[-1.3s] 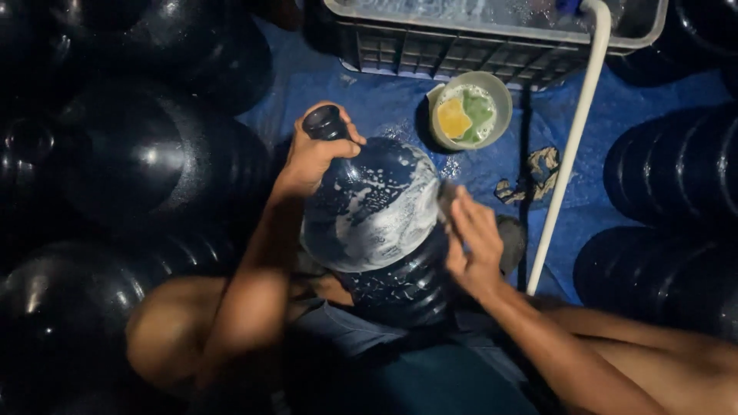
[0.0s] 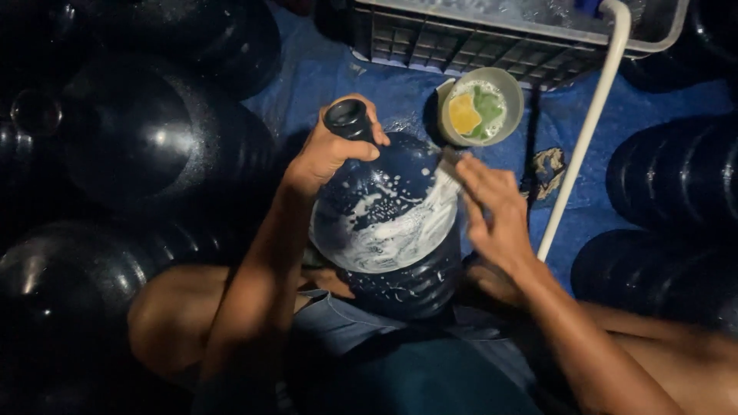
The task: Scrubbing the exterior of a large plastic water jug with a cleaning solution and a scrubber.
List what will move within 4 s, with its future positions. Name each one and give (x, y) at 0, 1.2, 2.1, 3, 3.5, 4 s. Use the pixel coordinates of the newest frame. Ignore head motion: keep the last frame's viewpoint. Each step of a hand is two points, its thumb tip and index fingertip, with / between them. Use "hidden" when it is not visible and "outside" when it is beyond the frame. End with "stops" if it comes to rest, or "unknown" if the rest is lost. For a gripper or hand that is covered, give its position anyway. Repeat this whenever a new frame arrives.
large soapy blue water jug: (386, 217) (390, 210) (382, 214) (376, 216) (364, 213) (364, 180)
small dark scrubber pad: (452, 164) (450, 171) (426, 213) (449, 187) (417, 223) (480, 119)
left hand: (385, 157)/(379, 122) (395, 154)/(385, 111) (364, 132)/(349, 110) (354, 133)/(336, 104) (340, 126)/(320, 100) (309, 126)/(278, 109)
right hand: (466, 204)/(455, 172) (462, 202)/(462, 171) (444, 233)/(440, 216) (451, 215)/(453, 194) (431, 253)/(424, 221) (481, 134)/(478, 114)

